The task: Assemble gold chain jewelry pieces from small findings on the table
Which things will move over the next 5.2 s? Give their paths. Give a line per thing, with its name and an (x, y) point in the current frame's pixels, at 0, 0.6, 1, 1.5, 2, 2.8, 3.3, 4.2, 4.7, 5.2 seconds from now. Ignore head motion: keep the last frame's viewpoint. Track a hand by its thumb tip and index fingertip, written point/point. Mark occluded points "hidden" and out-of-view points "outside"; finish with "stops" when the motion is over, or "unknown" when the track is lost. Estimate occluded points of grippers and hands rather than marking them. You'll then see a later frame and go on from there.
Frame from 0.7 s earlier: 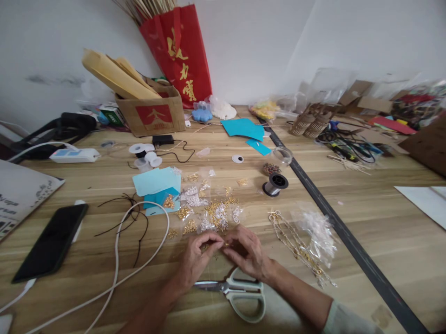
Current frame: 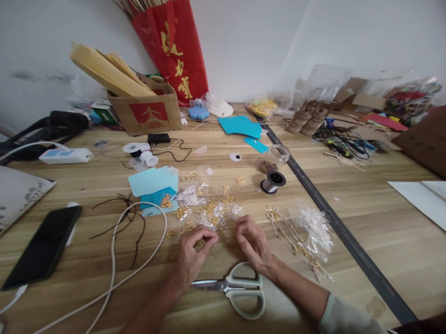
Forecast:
left hand: (216, 237)/(217, 242) (219, 239)/(220, 247) (221, 242)/(223, 248) (220, 241)/(222, 246) (220, 243)/(222, 248) (210, 240)/(211, 242) (217, 255)/(217, 259) (218, 254)/(216, 259) (216, 247)/(216, 253) (213, 249)/(217, 258)
right hand: (241, 237)/(238, 241) (231, 252)/(227, 242) (227, 248)/(223, 247) (228, 246)/(224, 246) (228, 248)/(223, 246) (231, 240)/(227, 242) (232, 238)/(230, 241) (238, 226)/(238, 231) (241, 222)/(241, 225) (242, 220)/(242, 224)

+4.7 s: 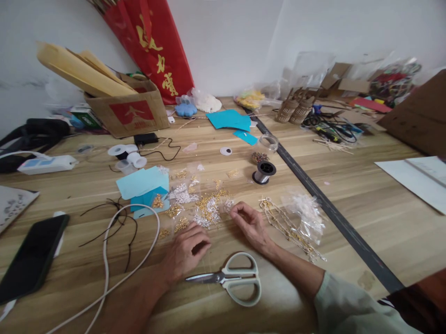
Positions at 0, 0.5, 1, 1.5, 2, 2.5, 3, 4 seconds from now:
thin clear beading line with small gold findings: (220, 232) (220, 232) (222, 231) (223, 228) (219, 224) (211, 237) stops
left hand: (209, 241)/(210, 247) (207, 243)/(211, 252) (212, 254)/(212, 254) (212, 241)/(211, 247) (205, 230)/(212, 232) (205, 233)/(213, 237) (206, 232)/(212, 236) (209, 239)/(216, 229)
right hand: (232, 213)/(232, 217) (233, 212)/(234, 216) (234, 211)/(235, 214) (236, 206)/(238, 211) (235, 208)/(237, 212) (218, 257)/(213, 257) (216, 264)/(212, 264) (216, 245)/(210, 242)

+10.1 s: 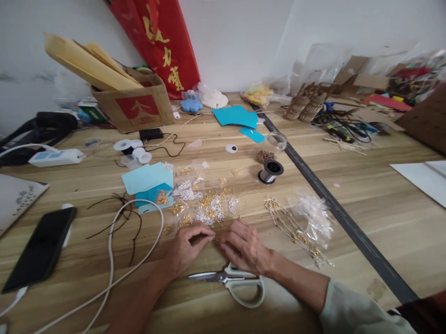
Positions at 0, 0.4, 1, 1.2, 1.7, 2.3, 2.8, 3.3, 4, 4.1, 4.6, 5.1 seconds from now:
left hand: (212, 236)/(215, 239) (212, 236)/(215, 240) (214, 237)/(215, 242) (214, 237)/(215, 242) (215, 238)/(215, 243) (216, 239)/(216, 245) (217, 242)/(217, 246) (217, 242)/(217, 248) (216, 240)/(217, 248) (216, 240)/(217, 247) (211, 249)/(210, 256) (213, 247)/(211, 254)

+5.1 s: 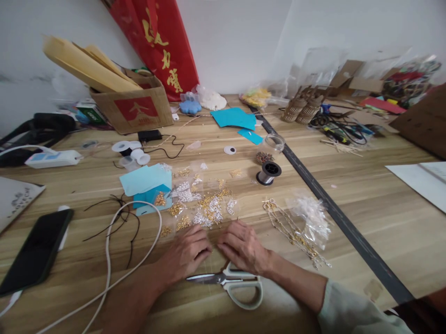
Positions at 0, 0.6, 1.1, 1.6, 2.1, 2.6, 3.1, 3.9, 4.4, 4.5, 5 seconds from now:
left hand: (211, 249)/(210, 256) (202, 244)/(205, 249) (202, 241)/(206, 245) (205, 242)/(208, 244) (211, 244)/(213, 244) (209, 240)/(210, 243) (210, 239)/(211, 242) (214, 240)/(211, 240) (213, 242)/(214, 243) stops

